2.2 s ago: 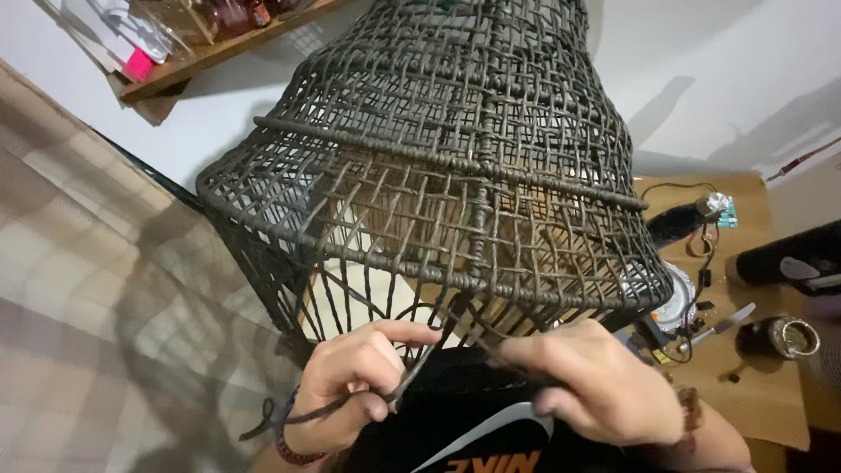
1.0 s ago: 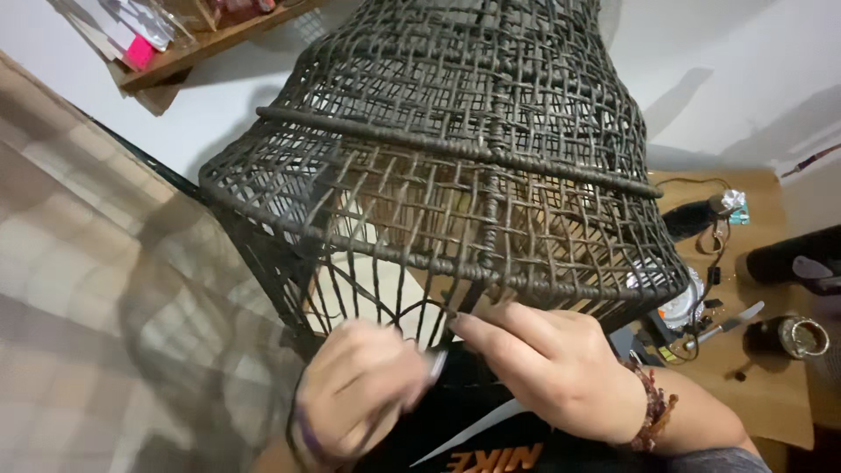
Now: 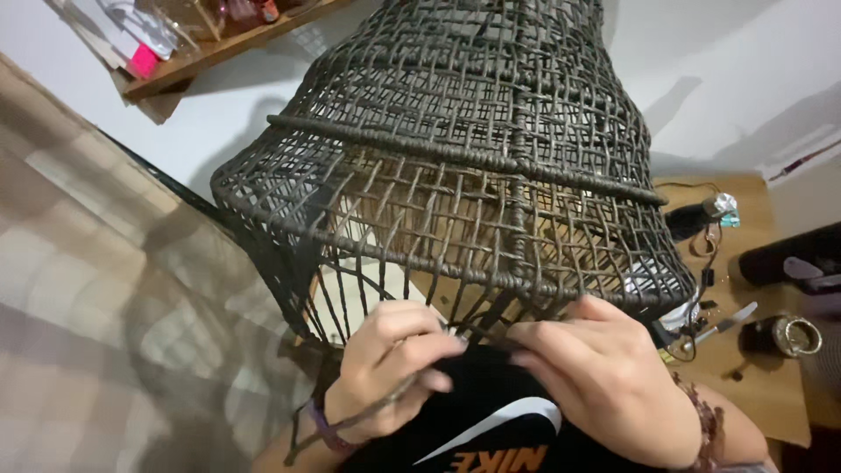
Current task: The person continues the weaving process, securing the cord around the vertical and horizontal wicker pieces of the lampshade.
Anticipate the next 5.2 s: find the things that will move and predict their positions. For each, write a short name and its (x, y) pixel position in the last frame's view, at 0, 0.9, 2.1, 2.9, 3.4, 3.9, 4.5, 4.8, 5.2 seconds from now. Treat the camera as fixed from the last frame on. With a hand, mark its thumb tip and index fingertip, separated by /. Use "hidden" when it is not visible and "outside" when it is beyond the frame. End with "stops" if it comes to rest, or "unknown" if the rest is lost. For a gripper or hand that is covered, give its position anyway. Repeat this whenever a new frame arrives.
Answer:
dark weaving cord: (453, 335) (460, 314) (439, 327) (427, 350) (507, 289) (425, 354) (430, 350) (494, 319) (506, 336)
left hand: (442, 373)/(457, 341) (486, 406)/(438, 362) (404, 380)/(409, 375) (451, 412)/(407, 361) (467, 321)/(428, 342) (473, 394)/(417, 351) (443, 356)/(423, 348) (434, 337)/(420, 337) (432, 358)/(421, 351)
right hand: (518, 354)/(516, 342) (520, 357)/(507, 338) (519, 355)/(524, 344) (536, 345)/(521, 359) (605, 375)/(533, 371) (490, 368)/(497, 338) (471, 345)/(477, 329) (563, 358)/(536, 358) (710, 450)/(671, 464)

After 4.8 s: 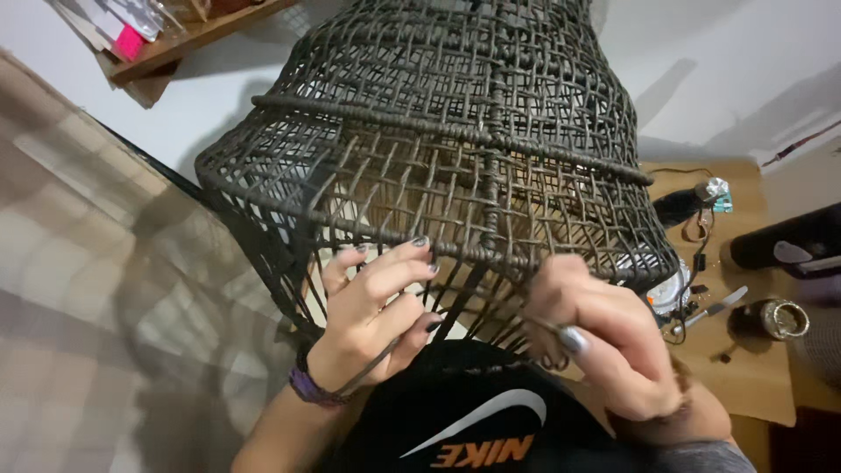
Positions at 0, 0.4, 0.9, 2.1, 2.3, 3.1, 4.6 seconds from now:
dark weaving cord: (486, 300) (498, 316) (432, 313) (432, 286) (448, 296) (468, 298) (433, 321)
left hand: (426, 318)/(413, 319) (424, 339)/(414, 333) (441, 362)/(422, 339) (427, 372)/(402, 362) (437, 321)/(415, 318) (401, 322)/(399, 321) (348, 261)/(348, 253)
right hand: (555, 337)/(528, 338) (700, 427)/(662, 442) (501, 323)/(463, 299) (511, 314)/(500, 302) (487, 318)/(478, 301) (554, 312)/(542, 300) (504, 317)/(485, 308)

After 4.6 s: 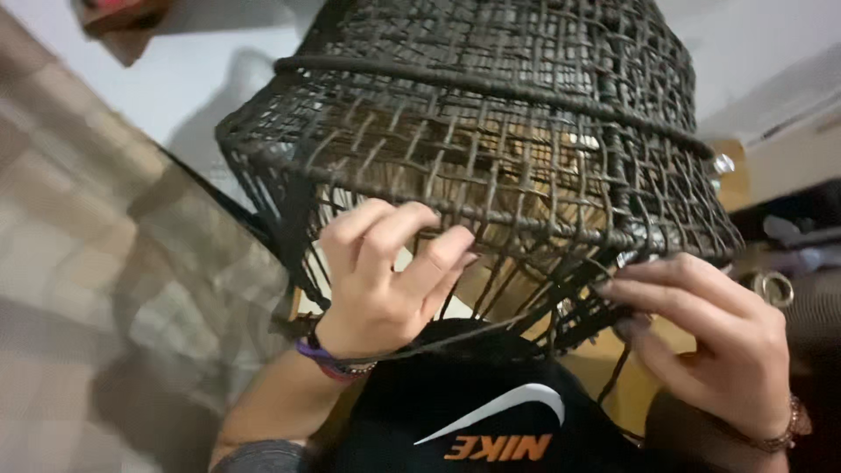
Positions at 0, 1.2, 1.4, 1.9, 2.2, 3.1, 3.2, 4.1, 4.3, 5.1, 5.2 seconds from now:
dark weaving cord: (539, 309) (562, 266) (557, 262) (541, 261) (552, 260) (583, 272) (577, 273) (588, 263) (591, 264) (567, 262) (577, 263)
left hand: (468, 246)/(465, 237) (471, 306)/(471, 279) (432, 308)/(413, 255) (455, 281)/(420, 245) (447, 286)/(419, 245) (412, 304)/(385, 270) (500, 335)/(488, 287) (562, 303)/(536, 252) (571, 308)/(540, 255) (434, 280)/(371, 220) (435, 278)/(372, 218)
right hand: (629, 302)/(605, 293) (609, 290)/(616, 283) (604, 276)/(625, 288) (622, 283)/(641, 311) (624, 283)/(641, 306) (619, 285)/(634, 310) (626, 286)/(637, 307) (644, 270)/(662, 307) (638, 271)/(657, 308) (614, 273)/(640, 303) (618, 269)/(641, 302)

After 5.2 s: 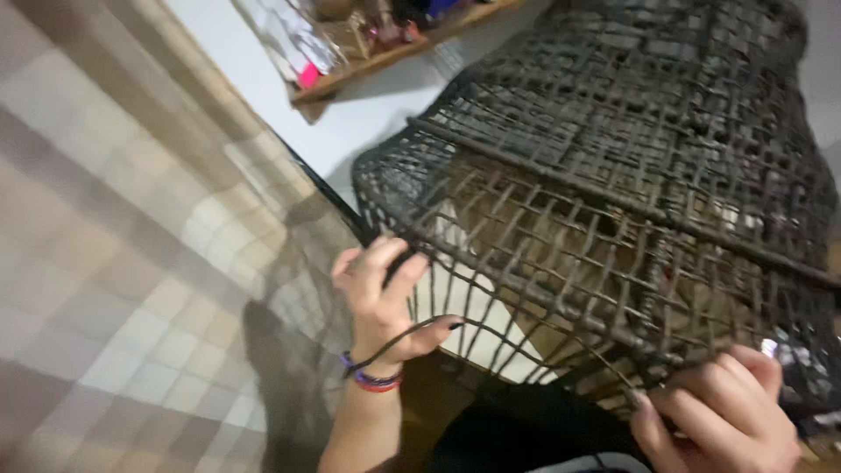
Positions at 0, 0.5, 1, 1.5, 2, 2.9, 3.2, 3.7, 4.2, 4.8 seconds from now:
dark weaving cord: (598, 355) (584, 357) (566, 347) (572, 347) (553, 362) (548, 360) (545, 375) (542, 379) (558, 362) (585, 354)
left hand: (452, 324)/(427, 262) (506, 391)/(529, 365) (530, 425)/(495, 354) (585, 407)/(516, 370) (460, 452)/(433, 420) (573, 391)/(516, 340) (383, 431)/(411, 404) (477, 426)/(469, 396) (504, 369)/(505, 379) (538, 471)/(554, 439)
right hand: (636, 374)/(658, 417) (646, 386)/(645, 374) (634, 389)/(637, 387) (634, 387)/(639, 386) (629, 395)/(646, 400) (621, 401)/(643, 402) (608, 387)/(641, 400) (597, 389)/(635, 393) (594, 401)/(603, 382) (603, 386)/(619, 386)

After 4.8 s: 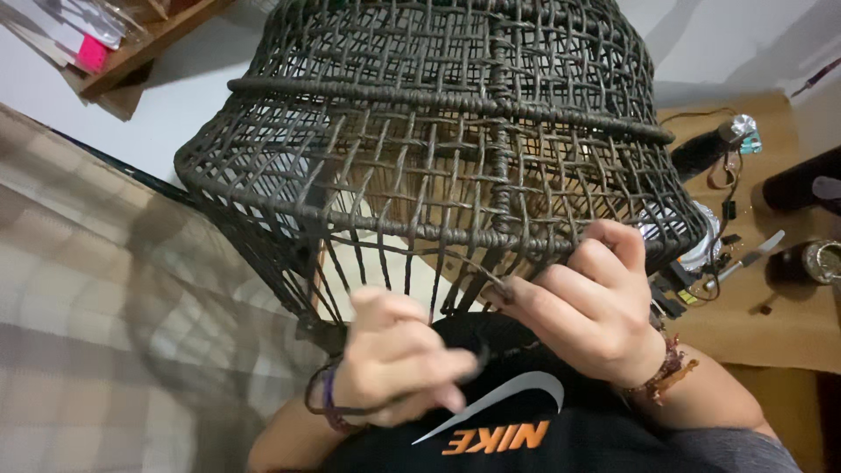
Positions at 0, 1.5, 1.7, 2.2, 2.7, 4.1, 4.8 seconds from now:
dark weaving cord: (473, 269) (473, 267) (486, 259) (468, 301) (489, 291) (465, 296) (457, 332)
left hand: (458, 397)/(469, 360) (476, 311)/(448, 308) (493, 328)/(448, 320) (456, 300)/(455, 282) (454, 289)/(469, 268) (457, 342)/(452, 333) (372, 451)/(396, 462)
right hand: (496, 293)/(510, 287) (506, 291)/(508, 276) (507, 276)/(523, 274) (491, 321)/(492, 309) (503, 288)/(528, 290) (518, 326)/(495, 309) (487, 299)/(501, 281)

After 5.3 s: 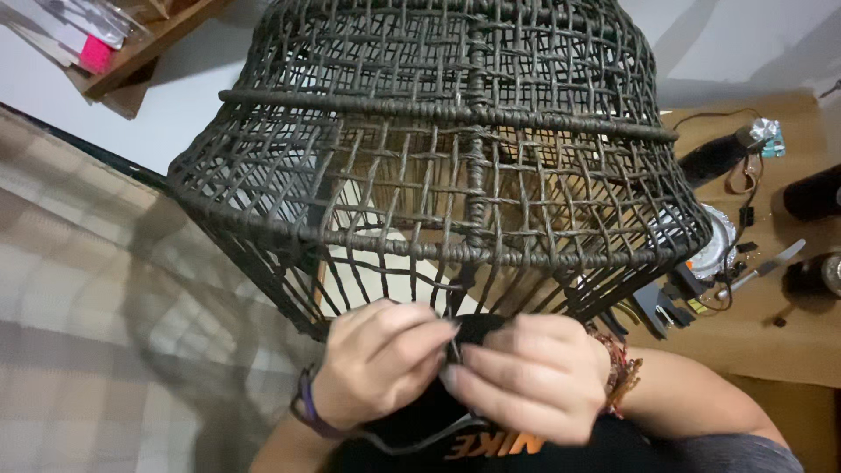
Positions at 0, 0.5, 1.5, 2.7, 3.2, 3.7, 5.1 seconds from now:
dark weaving cord: (453, 352) (443, 304) (443, 295) (454, 375) (474, 347) (462, 350) (471, 305)
left hand: (442, 351)/(449, 327) (429, 318)/(447, 311) (437, 332)/(430, 325) (404, 411)/(419, 400) (479, 377)/(477, 377) (492, 399)/(447, 426) (453, 313)/(436, 295)
right hand: (471, 390)/(452, 372) (487, 283)/(504, 253) (490, 284)/(492, 285) (469, 292)/(465, 303) (466, 287)/(452, 294) (469, 279)/(458, 284) (493, 316)/(490, 310)

